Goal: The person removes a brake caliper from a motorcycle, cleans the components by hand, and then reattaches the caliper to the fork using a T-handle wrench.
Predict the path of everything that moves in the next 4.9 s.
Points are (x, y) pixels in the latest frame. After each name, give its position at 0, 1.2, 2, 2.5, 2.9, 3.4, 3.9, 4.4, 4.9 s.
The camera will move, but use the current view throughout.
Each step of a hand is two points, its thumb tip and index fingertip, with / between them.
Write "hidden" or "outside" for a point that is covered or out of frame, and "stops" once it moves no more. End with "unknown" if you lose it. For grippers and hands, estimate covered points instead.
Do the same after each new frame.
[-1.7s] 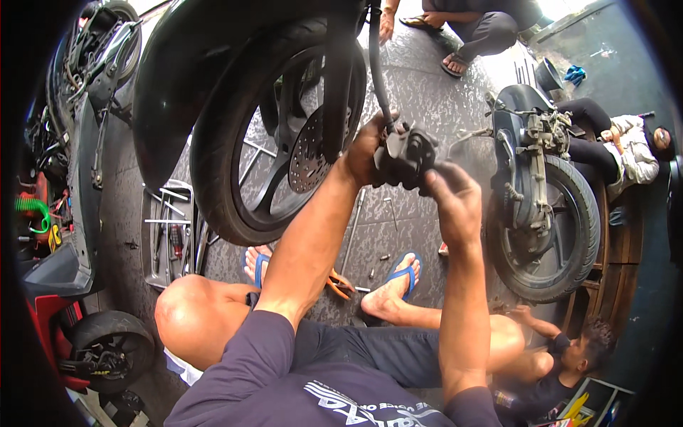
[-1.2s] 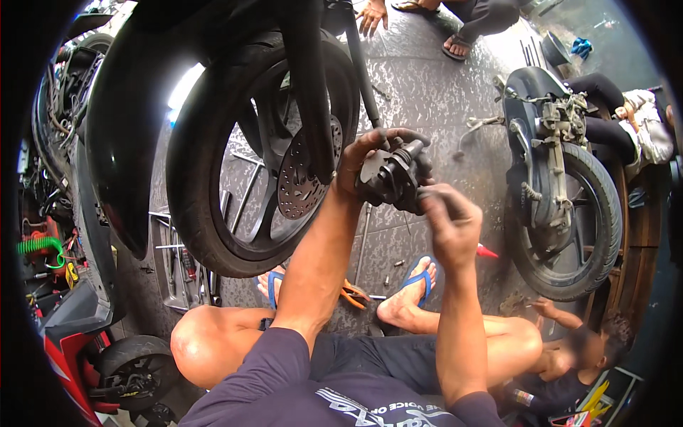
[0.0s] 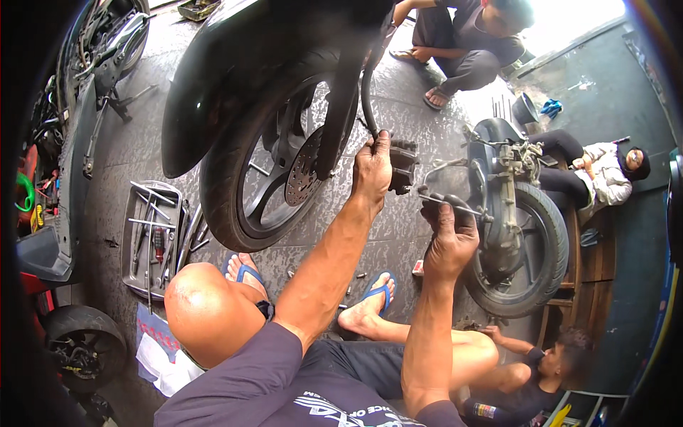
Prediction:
slim metal hex wrench: (450, 205) (433, 210) (429, 213) (433, 216) (423, 212) (425, 212) (422, 212) (431, 214) (419, 212)
left hand: (382, 131)/(395, 144) (395, 134)/(403, 142) stops
right hand: (443, 206)/(445, 196) (472, 209)/(455, 206) (455, 224)/(453, 213) (453, 223)/(443, 222) (440, 232)/(440, 216) (448, 222)/(445, 211) (449, 221)/(444, 213) (453, 218)/(437, 230) (436, 225)/(433, 218)

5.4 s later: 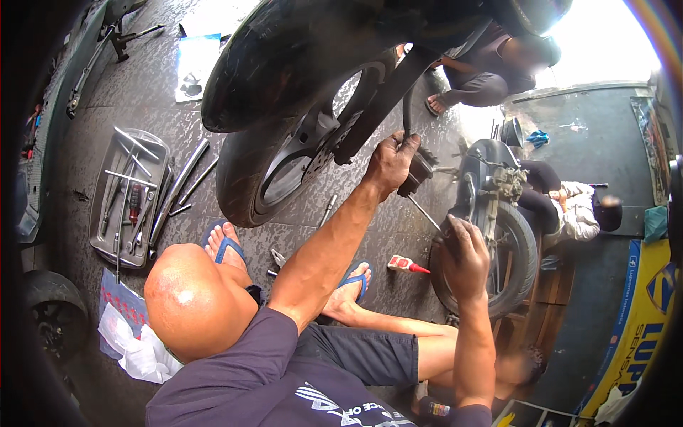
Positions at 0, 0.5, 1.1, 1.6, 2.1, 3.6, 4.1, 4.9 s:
black brake caliper: (417, 171) (425, 167) (423, 166) (421, 167) (423, 168) (413, 174) (390, 173) (388, 163)
slim metal hex wrench: (428, 216) (446, 211) (441, 213) (449, 207) (427, 202) (424, 209) hidden hidden
left hand: (417, 138)/(420, 148) (419, 140)/(422, 144) (416, 141)/(419, 146) (414, 140)/(419, 143) (420, 142)/(426, 145) (413, 144)/(423, 149) (390, 136)/(424, 157) (381, 120)/(371, 135)
right hand: (439, 240)/(453, 217) (462, 222)/(467, 227) (455, 224)/(459, 230) (459, 215)/(460, 207) (425, 215)/(422, 211) (419, 216)/(415, 217) (379, 207)/(365, 208) (419, 153)/(402, 138)

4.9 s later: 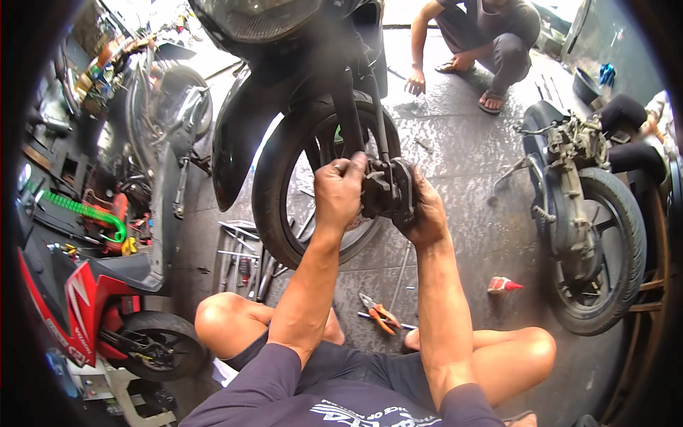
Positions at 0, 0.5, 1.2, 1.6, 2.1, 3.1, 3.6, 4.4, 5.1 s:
black brake caliper: (388, 190) (385, 189) (384, 189) (388, 191) (390, 189) (409, 167) (415, 167) hidden hidden
left hand: (360, 159)/(364, 173) (374, 219)/(390, 152) (369, 216)/(383, 169) (381, 215)/(378, 154) (380, 215)/(385, 148) (401, 180)/(403, 172) (391, 165)/(401, 155) (416, 171)/(430, 162) (424, 174)/(437, 166)
right hand: (416, 167)/(391, 162) (406, 158)/(384, 155) (406, 156)/(384, 158) (409, 158)/(387, 158) (412, 158)/(390, 159) (417, 146)/(418, 144) (411, 137)/(415, 131) (464, 187)/(462, 184) (461, 182)/(457, 180)

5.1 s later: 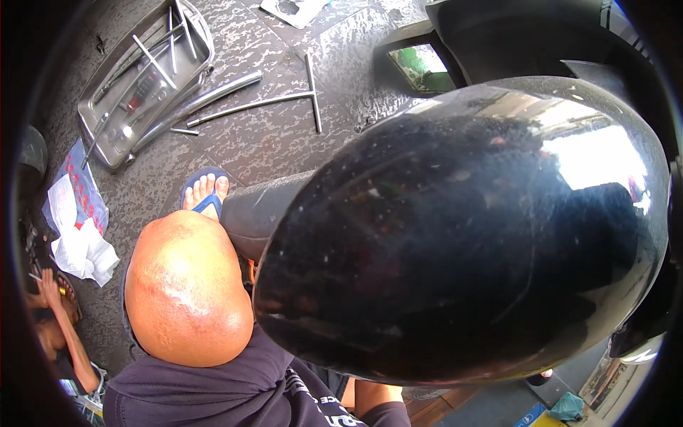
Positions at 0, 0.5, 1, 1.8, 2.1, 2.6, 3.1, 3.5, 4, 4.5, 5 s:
black brake caliper: hidden hidden hidden (426, 184) (424, 167) (425, 178) (412, 168) (411, 166) (411, 167) (416, 181) (415, 171)
caliper mounting bolt: hidden hidden hidden hidden hidden hidden hidden (365, 231) (415, 214) (421, 205) (419, 205)
left hand: (421, 209)/(431, 211) (421, 214)/(431, 217) (421, 213)/(430, 216) (364, 238)/(356, 237) (285, 210)/(275, 208) (305, 266)/(305, 257) (286, 259)/(278, 252) (365, 233)/(376, 230) (405, 215)/(425, 215) (414, 204)/(427, 208) (412, 203)/(426, 206)
right hand: (439, 276)/(437, 263) (444, 273)/(440, 259) (448, 263)/(442, 248) (463, 177)/(442, 164) (464, 167)/(440, 152) (460, 168)/(437, 154) (454, 160)/(433, 146) (455, 162)/(431, 142) (454, 161)/(430, 144) (458, 175)/(438, 154) (448, 164)/(435, 150)

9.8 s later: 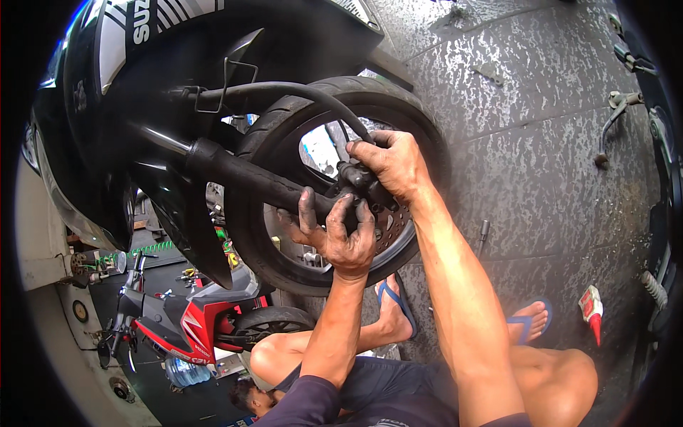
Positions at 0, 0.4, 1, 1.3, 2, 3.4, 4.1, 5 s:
black brake caliper: (363, 179) (365, 177) (366, 179) (365, 180) (365, 179) (362, 181) (390, 177) (357, 169)
caliper mounting bolt: hidden hidden hidden hidden hidden hidden (485, 317) (396, 270)
left hand: (360, 204)/(349, 199) (361, 204)/(352, 202) (362, 203)/(353, 202) (360, 203)/(353, 202) (361, 203)/(351, 194) (359, 203)/(353, 193) (456, 295)/(452, 287) (404, 258)/(403, 254)
right hand: (351, 147)/(354, 155) (355, 145)/(355, 151) (354, 148)/(355, 152) (356, 152)/(357, 153) (353, 153)/(355, 153) (351, 153)/(354, 150) (352, 133)/(352, 141) (341, 136)/(349, 135)

